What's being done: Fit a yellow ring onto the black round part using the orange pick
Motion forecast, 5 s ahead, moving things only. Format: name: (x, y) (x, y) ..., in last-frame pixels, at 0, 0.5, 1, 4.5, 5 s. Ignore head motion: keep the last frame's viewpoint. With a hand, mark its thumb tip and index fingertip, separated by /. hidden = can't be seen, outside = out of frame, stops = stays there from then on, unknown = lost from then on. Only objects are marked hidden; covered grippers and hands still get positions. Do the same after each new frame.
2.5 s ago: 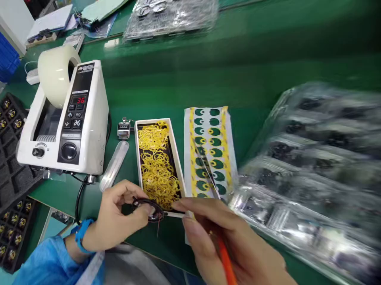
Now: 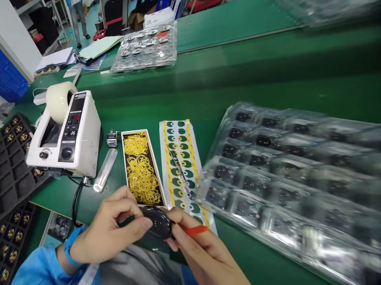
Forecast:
orange pick: (195, 230) (193, 229) (191, 225) (189, 239) (180, 250)
black round part: (156, 222) (155, 224) (154, 219) (188, 107) (188, 107)
black round part: (39, 172) (39, 172) (39, 172) (136, 202) (130, 202)
piece of clear tape: (149, 222) (154, 230) (149, 230) hidden hidden
left hand: (154, 222)/(139, 233) (149, 216)/(136, 230) (133, 209)/(124, 207) (137, 209)/(138, 182) (136, 201)/(137, 189)
right hand: (173, 223)/(161, 241) (172, 223)/(163, 239) (172, 219)/(162, 234) (167, 227)/(161, 221) unknown

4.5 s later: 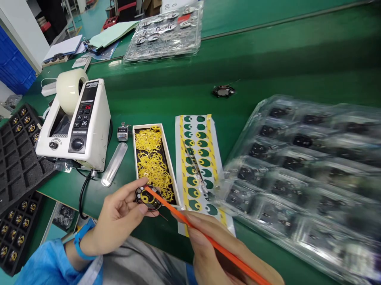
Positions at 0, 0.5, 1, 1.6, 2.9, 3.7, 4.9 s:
orange pick: (205, 240) (195, 251) (184, 261) (176, 225) outside (200, 239) (190, 222)
black round part: (148, 198) (140, 196) (140, 201) (143, 200) (142, 191) (135, 195) (146, 201)
small dark cover plate: hidden hidden hidden hidden (350, 150) (157, 215) (148, 204)
left hand: (149, 205)/(150, 178) (147, 196)/(148, 185) (147, 201)/(148, 198) (141, 209)/(157, 187) (145, 201)/(150, 181) (162, 216)/(160, 221) (152, 217)/(157, 186)

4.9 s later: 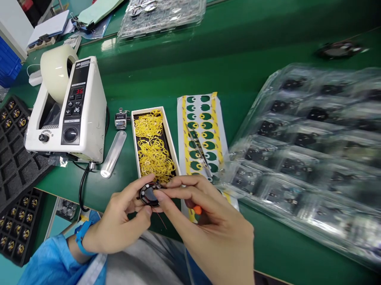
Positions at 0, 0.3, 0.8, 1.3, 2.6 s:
orange pick: (197, 210) (187, 213) (188, 204) (208, 243) (184, 227)
small dark cover plate: (151, 194) (151, 186) hidden hidden hidden
left hand: (155, 207)/(159, 175) (154, 192)/(157, 181) (151, 191)/(158, 189) (157, 200)/(147, 192) (146, 200)/(151, 192)
right hand: (160, 189)/(157, 198) (158, 190)/(156, 195) (161, 187)/(161, 196) (169, 211)/(152, 205) (154, 198)/(150, 198)

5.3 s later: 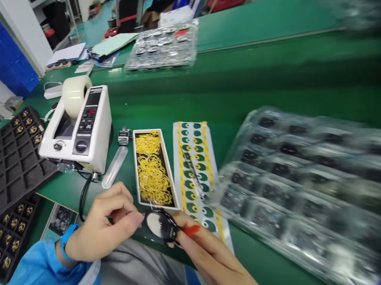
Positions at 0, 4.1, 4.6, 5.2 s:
orange pick: (190, 230) hidden hidden (158, 224)
black round part: (161, 225) (186, 105) stops
left hand: (141, 213)/(133, 231) (128, 192)/(141, 182) (131, 193)/(141, 182) (138, 201)/(142, 183)

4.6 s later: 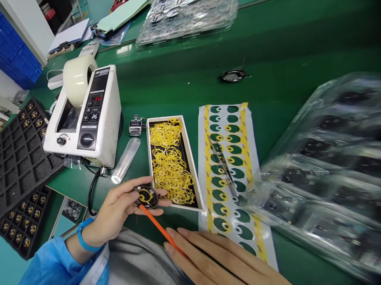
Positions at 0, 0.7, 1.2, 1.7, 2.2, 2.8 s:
orange pick: hidden (176, 228) (190, 249) (208, 274) (187, 233) (216, 218)
black round part: (145, 196) (150, 195) (147, 204) (152, 209) (159, 214) (136, 192)
left hand: (142, 191)/(155, 179) (152, 200)/(157, 180) (162, 202)/(160, 193) (159, 207)/(169, 202) (159, 223)/(180, 199) (141, 198)/(138, 181)

